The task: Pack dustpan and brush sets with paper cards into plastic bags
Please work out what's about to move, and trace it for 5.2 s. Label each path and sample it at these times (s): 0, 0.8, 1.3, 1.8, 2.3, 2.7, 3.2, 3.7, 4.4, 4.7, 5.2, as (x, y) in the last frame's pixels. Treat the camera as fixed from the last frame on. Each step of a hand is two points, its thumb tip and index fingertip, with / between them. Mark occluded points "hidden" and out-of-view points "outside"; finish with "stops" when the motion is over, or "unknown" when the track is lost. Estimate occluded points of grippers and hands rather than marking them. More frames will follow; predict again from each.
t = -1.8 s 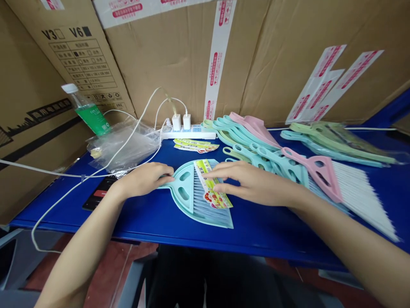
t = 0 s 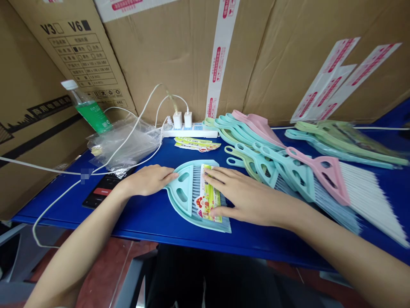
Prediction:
light blue dustpan and brush set: (195, 193) (200, 195) (205, 196) (206, 195) (207, 196) (210, 198) (210, 201) (211, 200) (211, 197) (209, 195) (204, 195)
yellow printed paper card: (210, 192) (219, 197) (219, 197) (224, 195) (225, 196) (229, 200) (230, 204) (232, 204) (231, 200) (231, 198) (222, 193)
clear plastic bag: (127, 143) (127, 143) (127, 143) (127, 143) (127, 143) (127, 143) (127, 143) (126, 144) (134, 145) (144, 147) (145, 152)
left hand: (180, 175)/(169, 187) (183, 174)/(175, 186) (186, 176)/(175, 187) (185, 175)/(176, 185) (187, 176)/(177, 186) (189, 180)/(184, 186) (172, 165)/(176, 167) (145, 153)/(148, 141) (150, 153)/(154, 155) (159, 160)/(162, 163) (165, 176)/(175, 180)
right hand: (206, 215)/(196, 178) (235, 166)/(227, 168) (234, 160)/(228, 165) (222, 168)/(220, 168) (221, 167)/(222, 168) (221, 163)/(223, 168) (224, 164)/(224, 172) (225, 162)/(224, 171) (223, 156)/(223, 168) (221, 167)/(212, 160) (217, 170)/(213, 140)

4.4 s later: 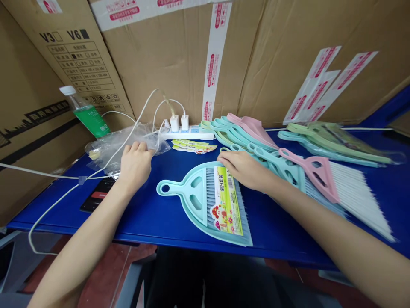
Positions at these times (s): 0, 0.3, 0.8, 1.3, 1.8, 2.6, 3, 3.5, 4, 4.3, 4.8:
light blue dustpan and brush set: (208, 198) (207, 197) (202, 196) (198, 200) (208, 198) (217, 198) (215, 199) (210, 196) (210, 189) (213, 181) (218, 179)
yellow printed paper card: (226, 199) (225, 198) (216, 193) (210, 199) (215, 187) (234, 190) (236, 195) (232, 197) (231, 191) (234, 185) (240, 180)
clear plastic bag: (133, 148) (142, 150) (140, 156) (145, 157) (145, 156) (149, 160) (151, 162) (153, 163) (153, 164) (153, 167) (154, 168)
left hand: (148, 156)/(152, 157) (157, 162)/(160, 165) (163, 178)/(173, 182) (165, 178)/(176, 181) (174, 177)/(171, 183) (163, 175)/(169, 174) (182, 178)/(178, 183) (186, 181)/(184, 186) (184, 174)/(183, 181) (170, 162)/(165, 167) (169, 169)/(163, 176)
right hand: (219, 158)/(219, 169) (217, 169)/(209, 162) (214, 171)/(209, 142) (208, 191)/(201, 166) (215, 188)/(206, 175) (233, 194)/(216, 175) (229, 196)/(221, 183) (225, 196)/(222, 186) (222, 187)/(216, 178) (225, 180)/(214, 168) (228, 178)/(219, 165)

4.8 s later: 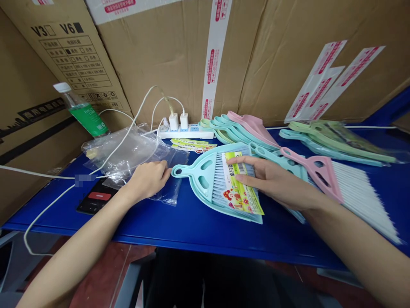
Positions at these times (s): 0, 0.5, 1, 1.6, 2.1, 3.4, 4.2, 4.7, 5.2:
light blue dustpan and brush set: (218, 180) (210, 180) (207, 184) (204, 183) (202, 184) (192, 182) (181, 180) (183, 182) (182, 186)
yellow printed paper card: (241, 183) (232, 183) (229, 188) (224, 188) (222, 187) (209, 184) (194, 183) (195, 185) (191, 190)
clear plastic bag: (151, 169) (161, 174) (175, 176) (173, 178) (175, 179) (177, 178) (183, 184) (184, 187) (186, 192)
left hand: (167, 169)/(161, 176) (172, 170)/(169, 178) (190, 176)/(184, 184) (151, 163)/(153, 169) (157, 170)/(159, 177) (150, 168)/(152, 173) (140, 162)/(150, 163) (152, 171)/(165, 167) (153, 166)/(166, 166)
right hand: (228, 179)/(219, 165) (223, 177)/(218, 168) (221, 181)/(225, 177) (215, 182)/(219, 178) (214, 181)/(214, 179) (214, 179)/(214, 177) (222, 184)/(210, 182) (222, 184)/(209, 190) (221, 192)/(213, 204)

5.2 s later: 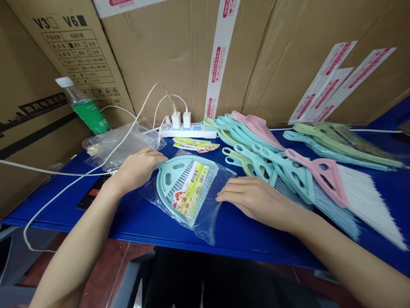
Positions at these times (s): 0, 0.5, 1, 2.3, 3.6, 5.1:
light blue dustpan and brush set: (184, 185) (190, 188) (194, 184) (200, 181) (201, 181) (204, 174)
yellow printed paper card: (193, 189) (193, 197) (196, 194) (199, 191) (200, 191) (205, 183)
clear plastic bag: (188, 192) (193, 200) (198, 197) (201, 195) (201, 196) (206, 188)
left hand: (155, 164)/(168, 165) (167, 161)/(177, 157) (172, 162)/(178, 162) (186, 205)/(204, 191) (173, 204)/(182, 209) (180, 195)/(180, 205)
right hand: (224, 193)/(216, 205) (217, 224)/(214, 232) (228, 193)/(222, 188) (232, 195)/(224, 205) (229, 197)/(218, 205) (228, 195)/(231, 206)

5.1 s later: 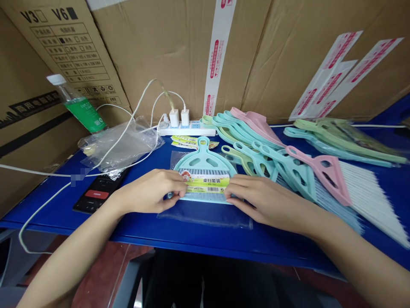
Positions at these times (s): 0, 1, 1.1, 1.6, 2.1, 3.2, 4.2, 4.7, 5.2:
clear plastic bag: (204, 187) (204, 188) (204, 188) (204, 187) (204, 188) (205, 188) (206, 182) (206, 179) (205, 178)
left hand: (178, 196)/(178, 205) (176, 199)/(174, 206) (175, 199)/(171, 206) (175, 201)/(175, 206) (179, 200)/(181, 205) (165, 236)/(180, 209) (177, 200)/(175, 205) (185, 194)/(179, 202) (185, 190)/(180, 199)
right hand: (228, 195)/(230, 205) (230, 203)/(234, 206) (231, 203)/(234, 206) (227, 197)/(239, 207) (223, 197)/(231, 198) (226, 198)/(212, 179) (228, 197)/(212, 181) (229, 197)/(220, 188) (229, 198)/(241, 209)

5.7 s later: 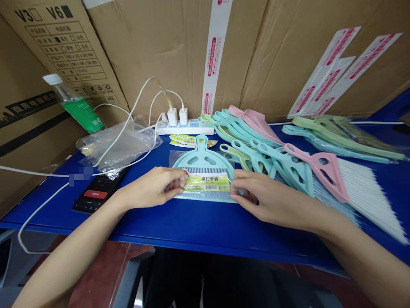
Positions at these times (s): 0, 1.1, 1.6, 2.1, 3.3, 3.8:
left hand: (182, 189)/(180, 192) (168, 181)/(180, 170) (166, 178)/(174, 176) (166, 176)/(172, 173) (187, 184)/(201, 183) (185, 184)/(200, 183)
right hand: (231, 191)/(242, 203) (235, 189)/(229, 186) (234, 188)/(217, 185) (233, 188)/(208, 186) (233, 188)/(210, 189) (233, 185)/(214, 191)

